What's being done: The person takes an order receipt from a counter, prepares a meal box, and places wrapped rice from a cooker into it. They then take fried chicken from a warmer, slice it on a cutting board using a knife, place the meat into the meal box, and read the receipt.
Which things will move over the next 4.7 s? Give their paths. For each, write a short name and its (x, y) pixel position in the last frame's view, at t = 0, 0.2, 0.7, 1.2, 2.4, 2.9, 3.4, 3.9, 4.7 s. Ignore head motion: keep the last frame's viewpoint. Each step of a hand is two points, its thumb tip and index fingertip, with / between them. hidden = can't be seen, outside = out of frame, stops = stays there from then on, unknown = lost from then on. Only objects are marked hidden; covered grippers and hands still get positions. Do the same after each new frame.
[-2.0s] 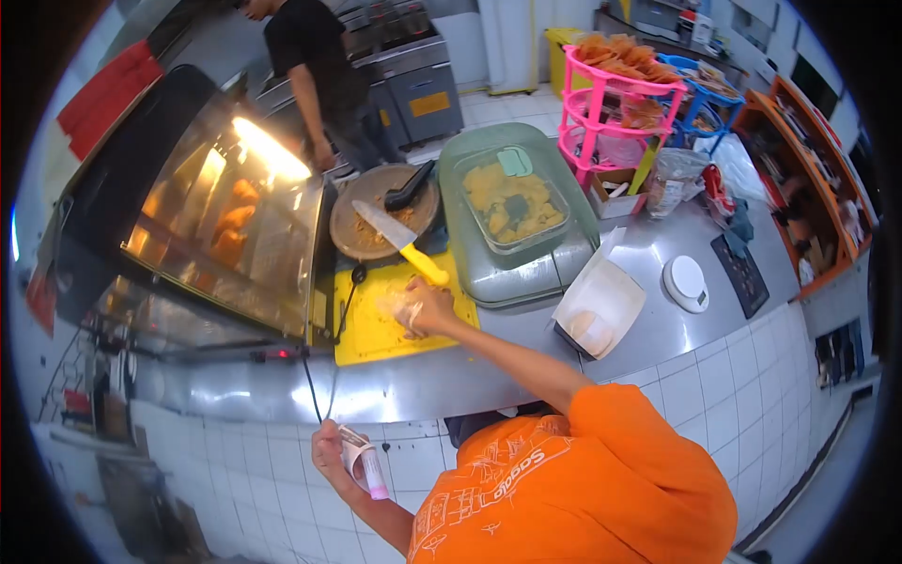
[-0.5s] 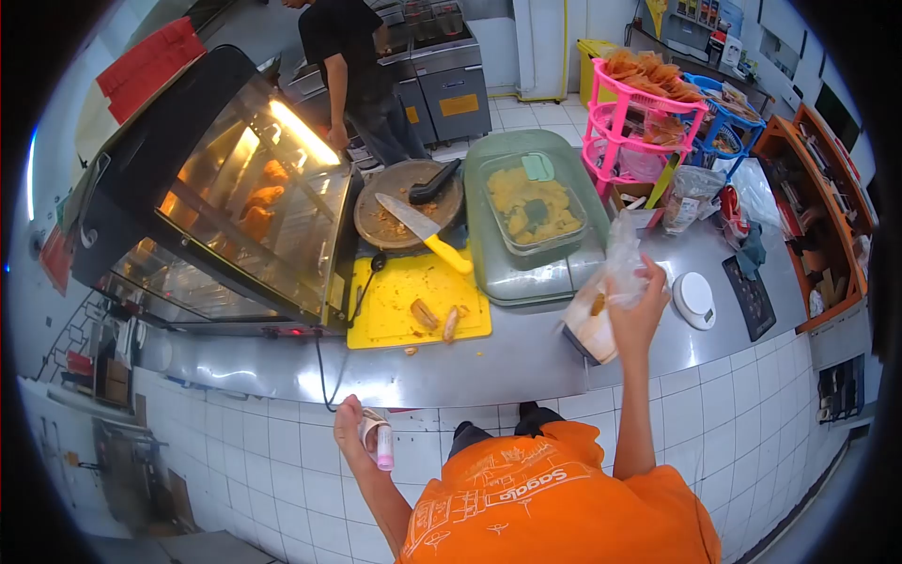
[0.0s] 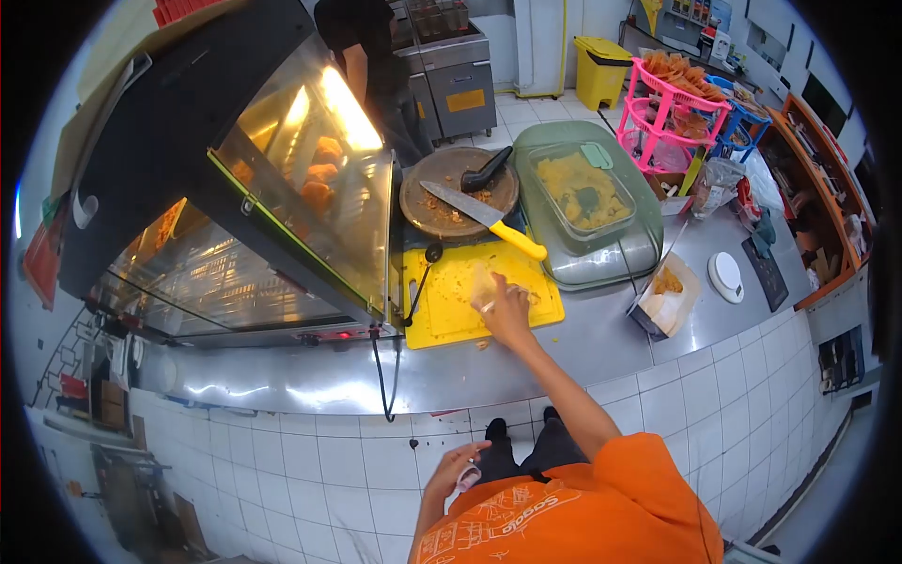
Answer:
white paper order receipt: (468, 477) (480, 487) (504, 469) (504, 437) (496, 456) (496, 456) (487, 460) (484, 452) (488, 452)
crumpled clear plastic bag: (486, 288) (488, 289) (692, 247) (468, 331) (621, 346) (659, 356) (634, 307) (503, 272) (490, 401)
fried chicken strips: (507, 299) (500, 296) (666, 288) hidden hidden hidden hidden hidden hidden
small fried chicken scrap: (482, 345) (482, 345) (482, 345) (483, 348) (618, 363) hidden hidden hidden hidden
left hand: (474, 446)/(486, 443) (484, 458)/(497, 459) (509, 447)/(519, 449) (516, 419)/(529, 422) (503, 441)/(512, 432) (502, 441)/(510, 433) (486, 443)/(492, 435) (475, 458)/(469, 446) (489, 460)/(476, 442)
right hand: (484, 306)/(496, 276) (484, 312)/(475, 292) (683, 265)/(693, 244) (491, 356)/(477, 345) (613, 361)/(626, 344) (654, 360)/(665, 353) (634, 316)/(643, 307) (501, 285)/(495, 269) (502, 446)/(500, 431)

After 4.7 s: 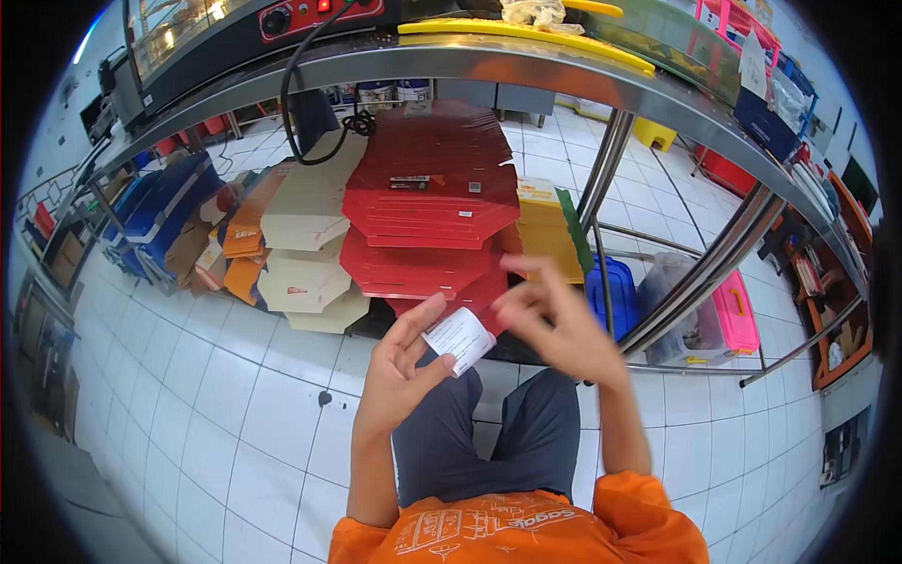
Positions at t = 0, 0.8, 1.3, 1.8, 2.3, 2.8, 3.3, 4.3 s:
white paper order receipt: (459, 340) (518, 362) (522, 357) (513, 362) (504, 367) (493, 371) (494, 370) (484, 365)
left hand: (454, 364)/(438, 300) (469, 355)/(462, 319) (524, 406)/(504, 340) (521, 410)/(507, 334) (511, 420)/(500, 328) (505, 424)/(489, 326) (506, 424)/(487, 325) unknown
right hand: (512, 302)/(517, 254) (530, 349)/(545, 308) (542, 330)/(561, 296) (523, 333)/(538, 288) (523, 326)/(541, 284) (525, 342)/(535, 305) (530, 343)/(539, 310) (523, 349)/(530, 319)

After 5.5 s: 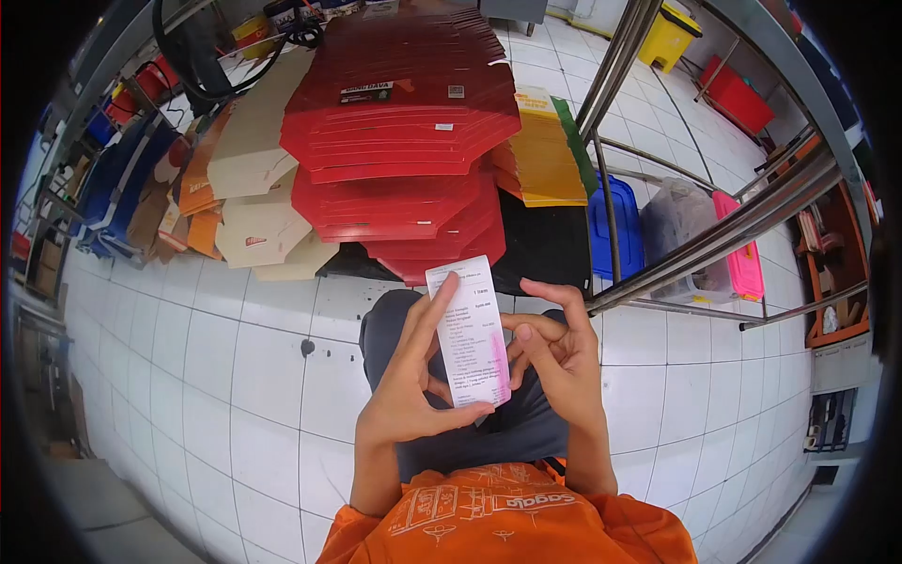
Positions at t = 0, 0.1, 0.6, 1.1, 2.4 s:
white paper order receipt: (469, 336) (468, 332) (460, 302) (601, 230) (834, 128)
left hand: (490, 410)/(454, 277) (489, 405)/(451, 274) (479, 373)/(443, 251) (582, 207)/(570, 153) (782, 59)/(764, 46)
right hand: (523, 330)/(528, 288) (515, 331)/(523, 287) (484, 335)/(493, 276) (613, 288)/(577, 209) unknown

